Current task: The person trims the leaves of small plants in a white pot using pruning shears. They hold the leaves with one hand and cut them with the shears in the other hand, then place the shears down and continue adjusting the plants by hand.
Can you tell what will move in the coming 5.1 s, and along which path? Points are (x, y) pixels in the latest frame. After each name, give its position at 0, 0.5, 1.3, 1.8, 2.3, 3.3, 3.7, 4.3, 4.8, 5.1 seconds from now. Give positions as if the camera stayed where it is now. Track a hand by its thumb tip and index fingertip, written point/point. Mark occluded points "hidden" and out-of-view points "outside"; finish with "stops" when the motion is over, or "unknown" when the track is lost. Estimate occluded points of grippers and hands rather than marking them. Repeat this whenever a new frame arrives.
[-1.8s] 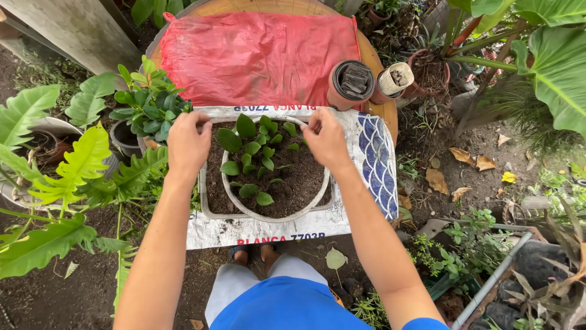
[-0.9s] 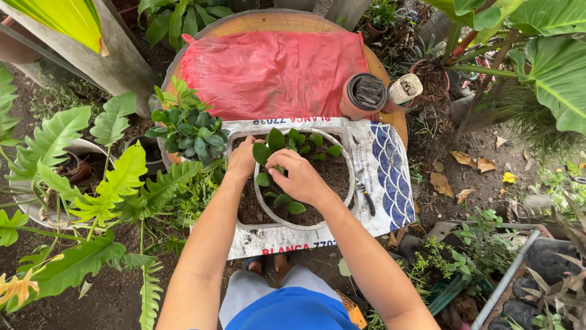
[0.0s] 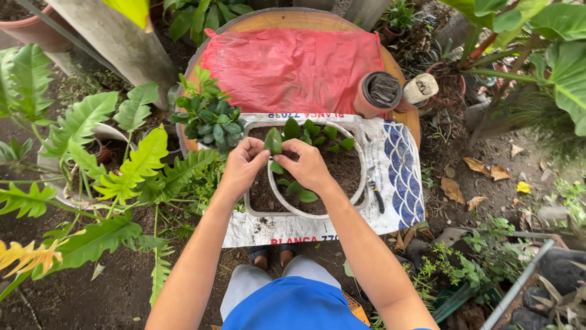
broad green leaf cutting: (273, 141) (348, 148) (357, 156) (359, 155) (359, 160) (353, 157) stops
left hand: (268, 152)/(266, 150) (340, 162)/(338, 153) (338, 160)/(339, 157) (343, 157)/(342, 156) (344, 161)/(341, 155) (348, 149)/(348, 148) (348, 149)/(347, 147) (349, 149)/(348, 146) (338, 154)/(340, 151) (340, 160)/(340, 157)
right hand: (276, 158)/(277, 150) (345, 162)/(344, 159) (359, 164)/(360, 158) (359, 166)/(356, 158) (363, 166)/(364, 158) (349, 179)/(345, 167) (336, 203)/(337, 182) (367, 162)/(365, 154) (365, 163)/(361, 148) (352, 168)/(356, 157)

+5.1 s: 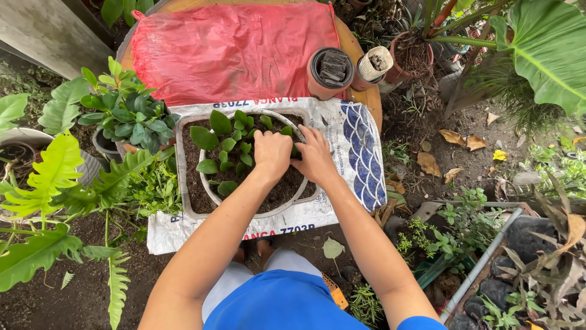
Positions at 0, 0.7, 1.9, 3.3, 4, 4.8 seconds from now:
left hand: (281, 155)/(281, 152) (284, 153)/(286, 155) (262, 152)/(260, 151) (280, 150)/(280, 151) (280, 153)/(280, 150) (286, 149)/(302, 137)
right hand: (292, 164)/(296, 151) (297, 161)/(291, 150) (278, 174)/(278, 157) (299, 159)/(304, 154) (284, 162)/(288, 145) (410, 134)/(429, 123)

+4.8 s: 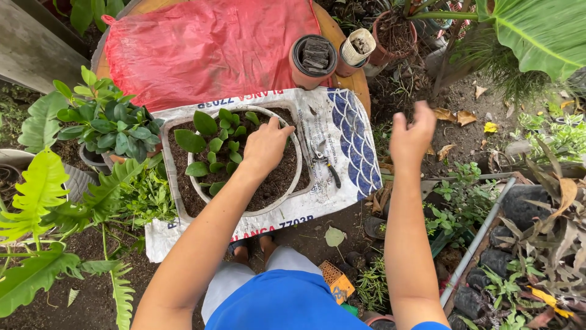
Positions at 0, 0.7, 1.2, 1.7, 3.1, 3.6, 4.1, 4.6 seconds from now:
left hand: (277, 143)/(292, 128) (279, 138)/(285, 133) (272, 140)/(278, 130) (273, 150)/(272, 148) (263, 142)/(265, 140) (239, 137)/(244, 134) (153, 154)/(151, 151) (195, 161)/(196, 158)
right hand: (400, 115)/(418, 102) (292, 179)/(287, 173) (290, 164)/(294, 140) (286, 157)/(289, 145) (275, 170)/(271, 155) (265, 176)/(258, 163) (249, 169)/(257, 173) (175, 179)/(170, 174)

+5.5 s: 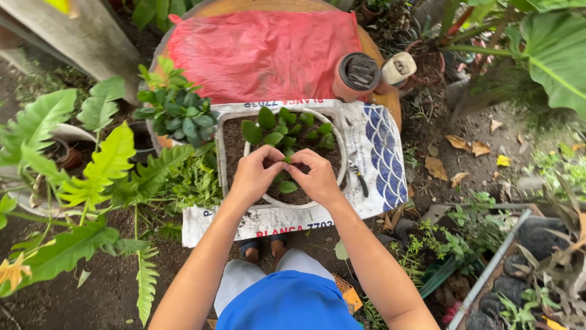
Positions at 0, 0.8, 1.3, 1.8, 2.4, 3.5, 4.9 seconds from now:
small green leaf cutting: (287, 159) hidden hidden hidden hidden (326, 159) (326, 159)
left hand: (284, 165)/(280, 159) (323, 159)/(322, 157) (326, 160)/(324, 157) (314, 157)/(314, 154) (314, 159)/(316, 156) (314, 143)/(308, 140) (250, 137)/(260, 123)
right hand: (287, 167)/(290, 161) (340, 161)/(339, 157) (338, 165)/(337, 156) (335, 178)/(340, 153) (328, 170)/(330, 158) (329, 172)/(328, 167) (312, 192)/(312, 189)

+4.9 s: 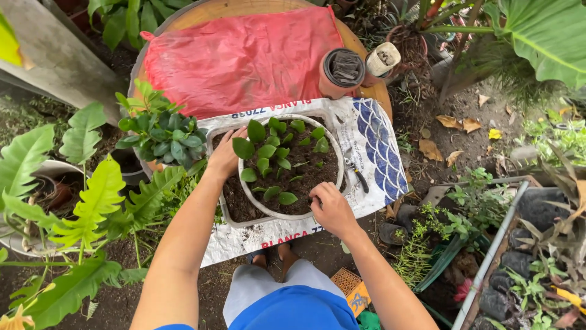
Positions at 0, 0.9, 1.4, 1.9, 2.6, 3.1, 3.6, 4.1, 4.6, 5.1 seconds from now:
pointed green leaf cutting: hidden hidden (234, 152) (321, 162) (319, 177) (316, 185) (316, 193) (316, 189) stops
left hand: (244, 149)/(253, 133) (242, 151)/(243, 143) (234, 159)/(226, 150) (317, 167)/(313, 152) (316, 197)/(312, 192) (322, 215)/(306, 193) (318, 209)/(308, 192) (319, 201)/(308, 191) (315, 201)/(305, 189) (310, 201)/(305, 185)
right hand: (315, 199)/(314, 196) (276, 200)/(273, 197) (264, 180)/(262, 172) (319, 178)/(321, 173) (325, 180)/(322, 175) (323, 185)/(320, 179) (321, 186)/(316, 183) (332, 181)/(330, 175) (326, 190)/(322, 176) (323, 186)/(318, 178)

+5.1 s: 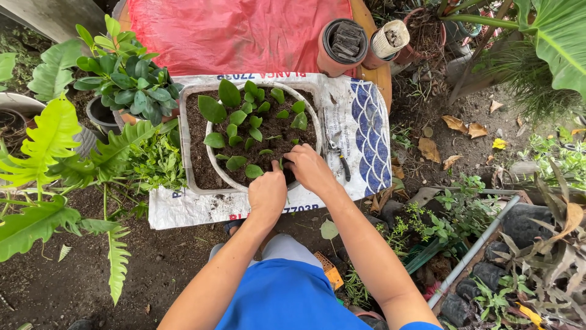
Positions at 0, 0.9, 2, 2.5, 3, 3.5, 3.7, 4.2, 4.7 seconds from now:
oval green leaf cutting: hidden hidden hidden hidden hidden hidden hidden (196, 170) (283, 161)
left hand: (275, 178)/(272, 162) (276, 187)/(270, 166) (281, 201)/(275, 177) (184, 140)/(185, 124) (217, 124)/(226, 103) (215, 168)/(216, 154) (222, 172)/(218, 159) (192, 175)/(185, 166) (280, 171)/(270, 153)
right hand: (290, 165)/(287, 155) (301, 170)/(301, 154) (297, 176)/(293, 169) (269, 200)/(268, 200) (245, 202)/(248, 201) (242, 199)/(240, 197) (232, 206)/(230, 204) (219, 191)/(221, 181) (283, 179)/(284, 172)

